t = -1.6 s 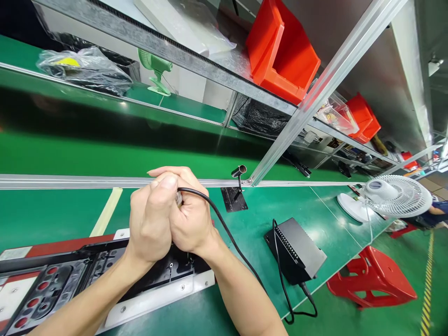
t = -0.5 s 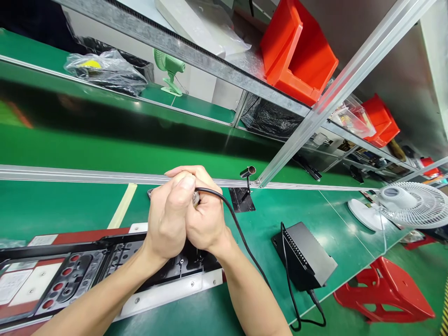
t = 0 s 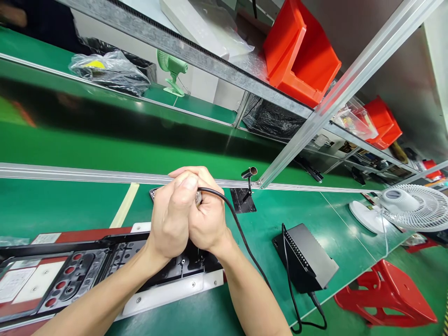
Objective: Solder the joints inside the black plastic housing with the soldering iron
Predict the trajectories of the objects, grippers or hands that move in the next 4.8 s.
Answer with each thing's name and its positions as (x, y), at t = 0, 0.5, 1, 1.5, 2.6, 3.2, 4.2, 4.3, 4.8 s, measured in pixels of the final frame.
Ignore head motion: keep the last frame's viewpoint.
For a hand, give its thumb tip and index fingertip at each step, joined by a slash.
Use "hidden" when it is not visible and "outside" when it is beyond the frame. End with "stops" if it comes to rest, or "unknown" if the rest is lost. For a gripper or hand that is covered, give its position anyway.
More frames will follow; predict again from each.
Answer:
left hand: (195, 177)/(190, 207) (203, 175)/(193, 212) (191, 172)/(191, 205) (190, 169)/(192, 206) (191, 170)/(203, 203) (193, 173)/(187, 204) (193, 172)/(189, 209) (193, 172)/(189, 209) (192, 173)/(176, 208)
right hand: (171, 187)/(169, 193) (169, 184)/(169, 193) (173, 182)/(170, 195) (172, 186)/(169, 192) (174, 190)/(171, 196) (176, 188)/(173, 195) (176, 190)/(174, 199) (177, 190)/(175, 201) (178, 194)/(175, 202)

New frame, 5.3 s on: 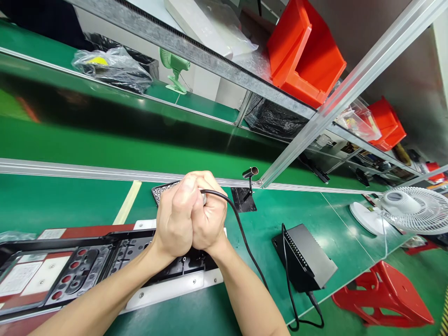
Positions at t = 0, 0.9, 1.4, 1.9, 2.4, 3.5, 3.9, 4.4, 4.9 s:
left hand: (195, 175)/(181, 210) (193, 176)/(190, 211) (192, 179)/(185, 211) (190, 180)/(182, 211) (192, 179)/(184, 211) (195, 175)/(189, 209) stops
right hand: (177, 192)/(177, 200) (180, 193)/(178, 202) (179, 193)/(178, 204) (183, 193)/(181, 205) (187, 190)/(181, 204) (179, 194)/(182, 203) (185, 192)/(181, 204) (178, 194)/(183, 203) (184, 194)/(184, 203)

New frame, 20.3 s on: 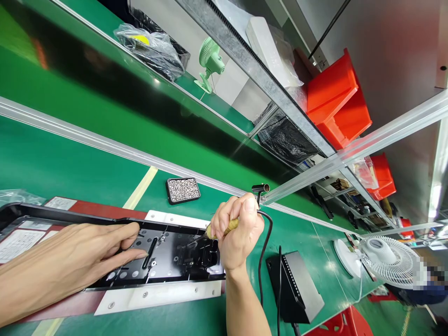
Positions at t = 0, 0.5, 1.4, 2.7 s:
yellow-handled soldering iron: (223, 227) (223, 227) (238, 231) (162, 253)
left hand: (133, 245)/(109, 254) (132, 243)/(109, 253) (132, 246)/(108, 253) (148, 244)/(126, 250)
right hand: (246, 188)/(233, 220) (246, 192)/(234, 222) (279, 193)/(256, 230) (200, 191)/(191, 245)

